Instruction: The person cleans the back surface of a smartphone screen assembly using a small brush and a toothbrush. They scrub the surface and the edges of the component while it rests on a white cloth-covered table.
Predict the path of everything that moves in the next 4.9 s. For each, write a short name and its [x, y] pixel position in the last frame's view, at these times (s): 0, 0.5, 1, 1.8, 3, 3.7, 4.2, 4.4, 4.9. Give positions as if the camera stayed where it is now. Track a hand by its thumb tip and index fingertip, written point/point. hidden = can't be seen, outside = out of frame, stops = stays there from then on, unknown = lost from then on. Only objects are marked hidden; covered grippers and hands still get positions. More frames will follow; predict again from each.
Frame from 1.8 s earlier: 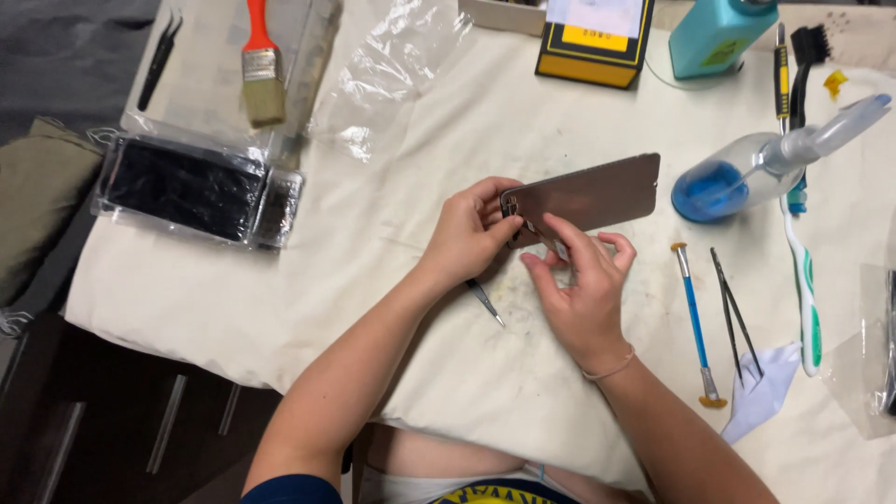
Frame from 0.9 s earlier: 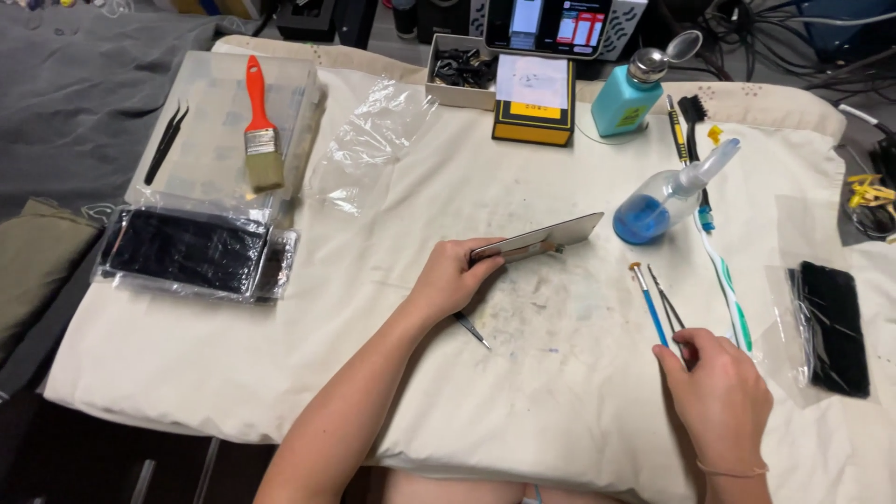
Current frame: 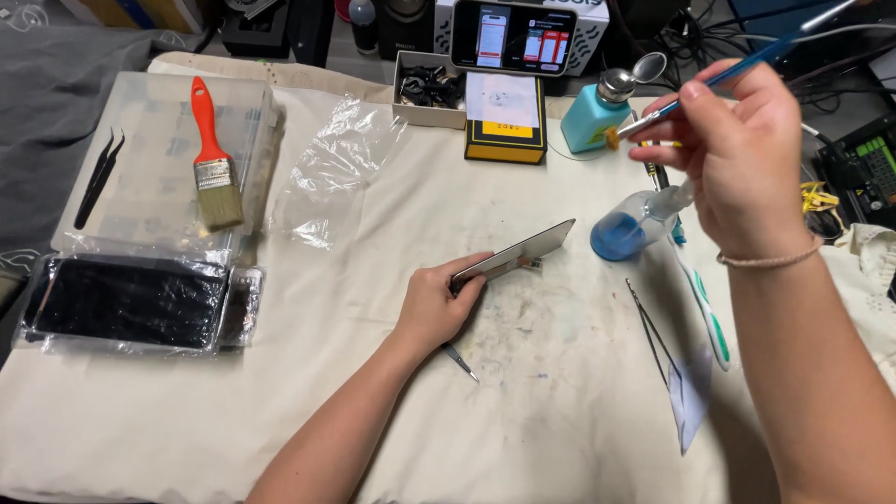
blue double-ended small brush: [735, 70] [576, 206] [518, 252] [549, 262] [530, 281] [559, 258] [559, 259] [554, 268] [564, 261]
right hand: [688, 87]/[698, 84] [536, 226]/[547, 215] [489, 268]/[484, 268] [492, 265]/[488, 260] [475, 285]/[471, 282] [498, 263]/[492, 262] [498, 265]/[495, 265] [494, 272]/[489, 270] [503, 262]/[498, 262]

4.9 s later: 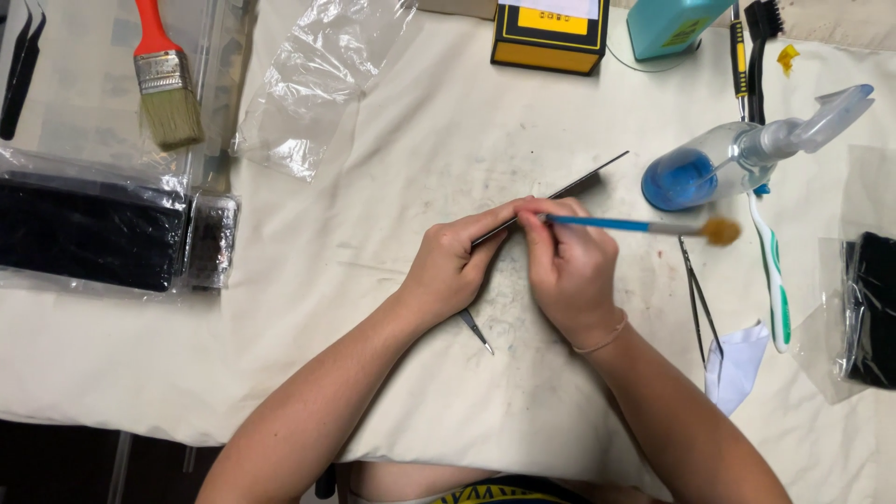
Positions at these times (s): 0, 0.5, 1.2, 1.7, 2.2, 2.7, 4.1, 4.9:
smartphone screen assembly: [553, 197] [546, 197] [545, 196] [536, 197] [530, 196] [533, 196] [543, 197] [546, 196]
blue double-ended small brush: [613, 224] [646, 193] [684, 164] [748, 143] [738, 148] [703, 159] [637, 186] [615, 206]
left hand: [503, 228]/[529, 198] [499, 227]/[528, 196] [495, 225]/[526, 196] [484, 226]/[513, 198] [481, 225]/[510, 197] [482, 225]/[512, 197] [497, 229]/[524, 197] [498, 233]/[523, 201]
right hand: [528, 210]/[521, 210] [564, 183]/[554, 184] [584, 165]/[575, 174] [634, 147]/[612, 152] [619, 147]/[600, 152] [605, 151]/[587, 156] [544, 191]/[535, 199] [532, 208]/[521, 209]

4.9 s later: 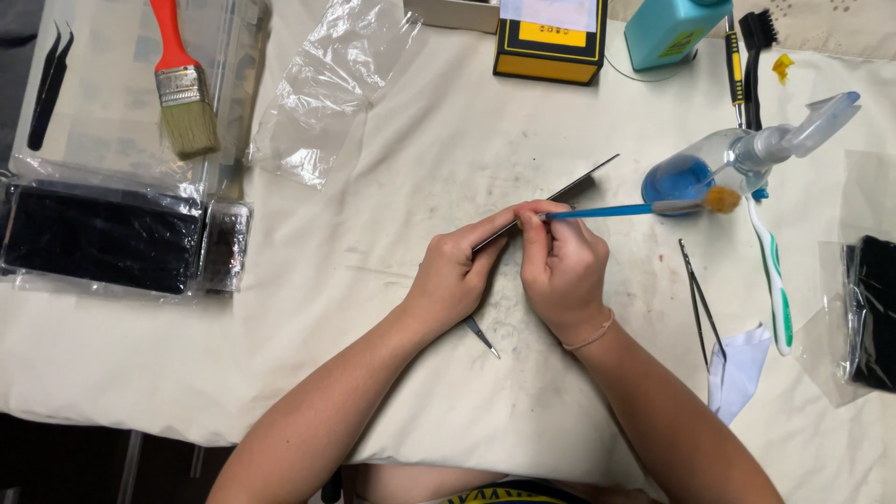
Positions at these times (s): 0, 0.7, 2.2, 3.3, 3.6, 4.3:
blue double-ended small brush: [616, 211] [534, 289] [553, 278] [611, 236] [629, 224] [668, 198]
right hand: [535, 214]/[525, 215] [474, 251]/[473, 245] [491, 244]/[488, 235] [530, 217]/[522, 216] [546, 204]/[538, 204] [576, 186]/[564, 190]

